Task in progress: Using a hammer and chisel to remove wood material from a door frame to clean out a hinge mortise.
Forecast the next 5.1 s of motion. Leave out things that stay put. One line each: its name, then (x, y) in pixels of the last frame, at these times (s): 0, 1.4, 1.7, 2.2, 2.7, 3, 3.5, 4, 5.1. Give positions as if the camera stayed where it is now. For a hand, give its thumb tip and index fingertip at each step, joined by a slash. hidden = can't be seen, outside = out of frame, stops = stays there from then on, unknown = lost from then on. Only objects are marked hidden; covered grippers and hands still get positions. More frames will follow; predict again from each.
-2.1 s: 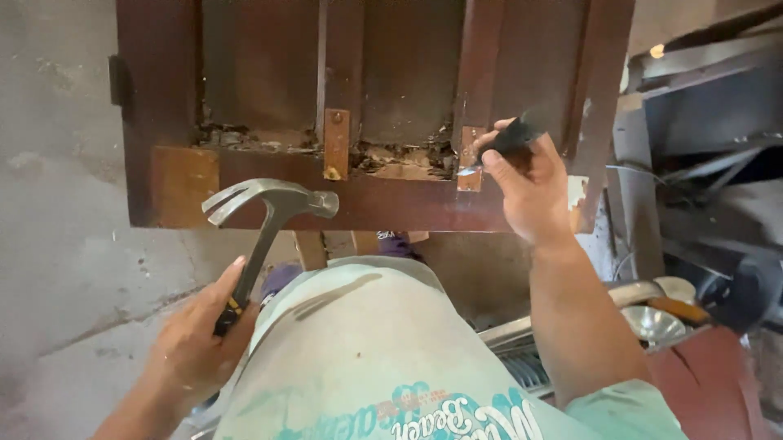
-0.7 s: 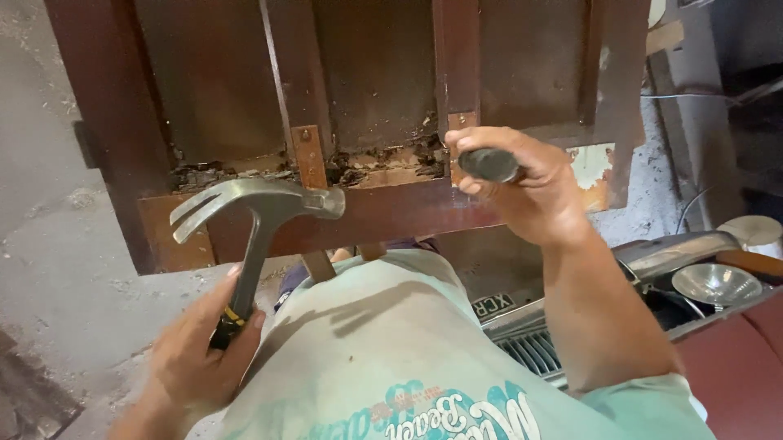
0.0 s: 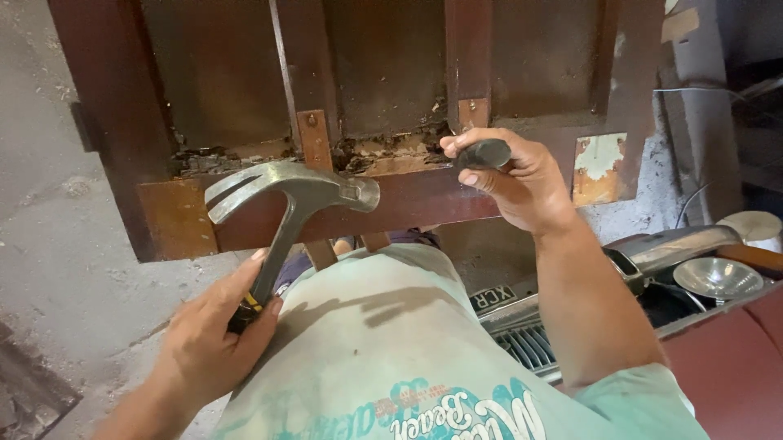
steel claw hammer with black and yellow grip: (272, 263) (365, 222) (376, 215) (384, 204) (370, 213) (341, 222) (325, 226) (333, 219) (335, 226)
black-handled wood chisel: (472, 156) (464, 163) (467, 162) (463, 159) (460, 157) (458, 156) (482, 127) (471, 131) (469, 136)
left hand: (271, 307)/(261, 255) (344, 254)/(357, 203) (346, 248)/(364, 196) (353, 245)/(374, 190) (341, 252)/(361, 196) (325, 255)/(327, 204) (312, 263)/(309, 209) (319, 259)/(319, 201) (320, 267)/(320, 209)
right hand: (464, 177)/(460, 149) (455, 176)/(463, 177) (457, 174)/(456, 151) (452, 176)/(447, 157) (447, 181)/(469, 185) (446, 177)/(442, 159) (463, 147)/(459, 126) (450, 153)/(445, 139) (454, 158)/(446, 139)

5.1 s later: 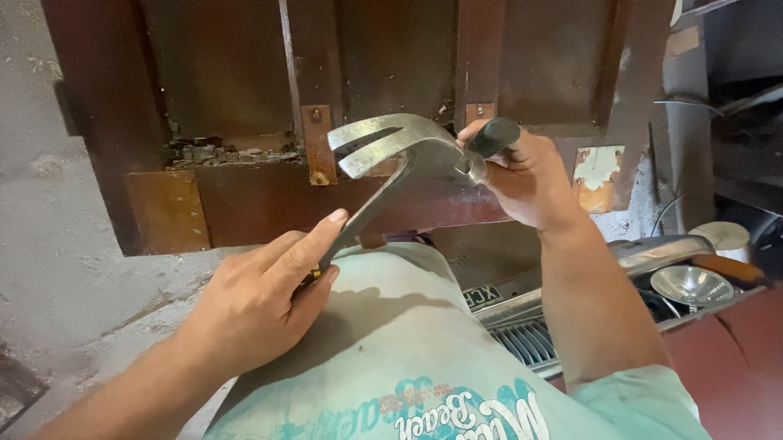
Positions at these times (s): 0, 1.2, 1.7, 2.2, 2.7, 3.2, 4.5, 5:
steel claw hammer with black and yellow grip: (347, 232) (376, 243) (400, 228) (387, 227) (275, 228) (214, 293) (185, 276) (245, 239)
black-handled wood chisel: (482, 144) (503, 152) (509, 150) (514, 148) (498, 145) (417, 177) (435, 227) (481, 164)
left hand: (329, 273)/(335, 215) (341, 270)/(361, 231) (349, 260)/(387, 219) (355, 264)/(375, 212) (275, 277)/(261, 216) (221, 331)/(207, 279) (212, 286)/(153, 241) (262, 239)/(214, 218)
right hand: (465, 166)/(459, 147) (466, 192)/(463, 161) (465, 190)/(462, 163) (473, 170)/(466, 161) (486, 158)/(490, 135) (402, 194)/(415, 199) (448, 270)/(450, 222) (499, 186)/(487, 150)

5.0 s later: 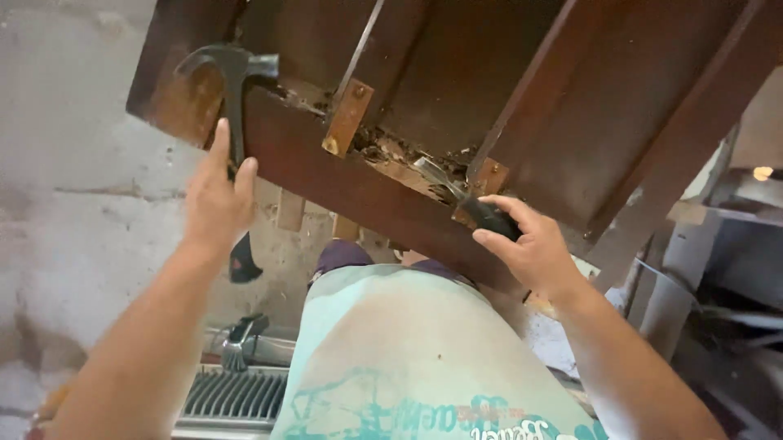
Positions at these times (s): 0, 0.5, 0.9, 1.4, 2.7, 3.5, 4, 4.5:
black-handled wood chisel: (471, 208) (471, 191) (450, 194) (432, 191) (417, 181) (417, 178) (401, 171) (419, 178)
left hand: (251, 162)/(222, 119) (259, 190)/(218, 152) (257, 182)/(221, 146) (365, 216)/(359, 182) (402, 228)/(401, 195) stops
right hand: (476, 234)/(482, 199) (487, 217)/(477, 181) (468, 220)/(461, 185) (449, 212)/(436, 186) (438, 201)/(418, 178) (439, 194)/(422, 176) (419, 185)/(406, 168) (440, 194)/(426, 172)

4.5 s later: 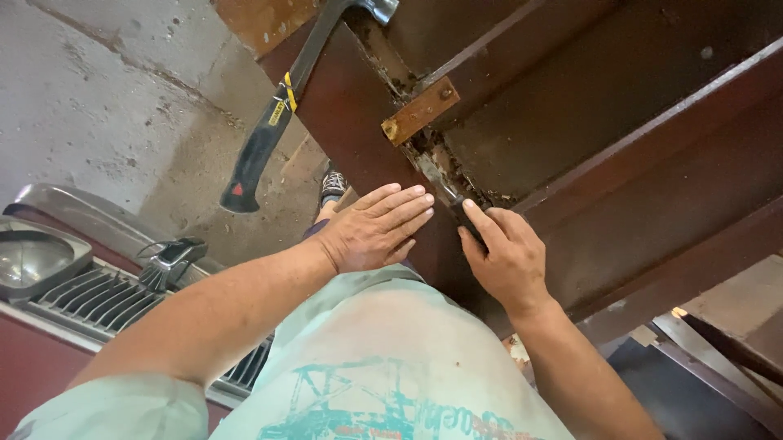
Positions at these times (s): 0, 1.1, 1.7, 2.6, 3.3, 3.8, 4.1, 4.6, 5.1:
black-handled wood chisel: (456, 204) (466, 214) (309, 190) (262, 177) (318, 160) (346, 158) (351, 157) (372, 150) (387, 141)
left hand: (415, 243)/(436, 214) (403, 216)/(402, 176) (331, 203)/(348, 208) (273, 188)/(283, 199) (295, 195)/(316, 149) (328, 185)/(345, 156) (332, 178)/(351, 153) (349, 167)/(353, 157) (355, 169)/(346, 167)
right hand: (466, 228)/(467, 203) (471, 246)/(488, 216) (390, 198)/(409, 177) (410, 155)/(412, 149) (413, 159)/(416, 156) (414, 159)/(419, 161) (415, 161)/(420, 163) (414, 160)/(420, 163) (419, 150)/(419, 145)

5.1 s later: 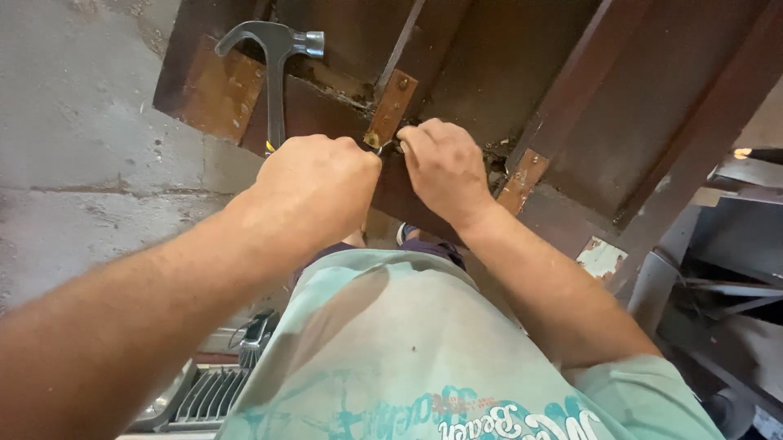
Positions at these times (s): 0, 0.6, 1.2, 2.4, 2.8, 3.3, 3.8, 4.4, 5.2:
black-handled wood chisel: (376, 153) (369, 153) (377, 153) (362, 168) (355, 179) (303, 207) (296, 222) (308, 231) (309, 220)
left hand: (362, 190)/(354, 192) (345, 190)/(337, 200) (348, 181)/(340, 196) (349, 201)/(348, 184) (338, 218)/(337, 204) (294, 243)/(292, 202) (282, 264)/(279, 222) (292, 274)/(290, 232) (296, 264)/(291, 224)
right hand: (407, 143)/(405, 138) (407, 150)/(411, 148) (406, 147)/(409, 145) (403, 141)/(405, 140) (410, 133)/(413, 136) (468, 130)/(467, 124) (495, 132)/(505, 107) (545, 90)/(556, 69) (408, 127)/(408, 127)

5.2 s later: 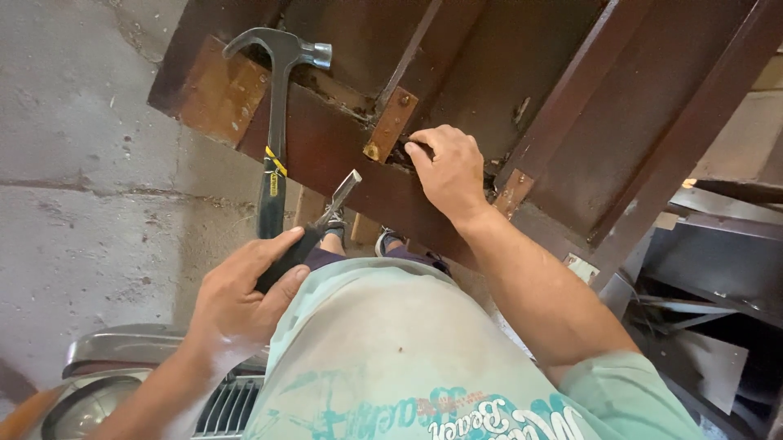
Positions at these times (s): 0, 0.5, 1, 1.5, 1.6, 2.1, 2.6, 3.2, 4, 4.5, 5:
black-handled wood chisel: (317, 229) (321, 229) (337, 234) (331, 237) (329, 237) (318, 237) (313, 222) (324, 218) (301, 216) (310, 207) (313, 214)
left hand: (302, 272)/(297, 232) (302, 273)/(301, 233) (318, 276)/(317, 234) (308, 277)/(309, 237) (307, 277)/(309, 236) (297, 275)/(301, 237) (294, 263)/(293, 223) (306, 259)/(305, 219) (283, 258)/(281, 220) (291, 249)/(288, 211) (294, 254)/(291, 216)
right hand: (411, 143)/(410, 143) (420, 159)/(415, 160) (408, 178)/(417, 148) (423, 168)/(420, 149) (420, 164)/(417, 149) (417, 151)/(416, 153) (482, 155)/(475, 159) (409, 166)/(414, 156) (424, 164)/(421, 167) (396, 187)/(393, 182) (392, 157)/(393, 151)

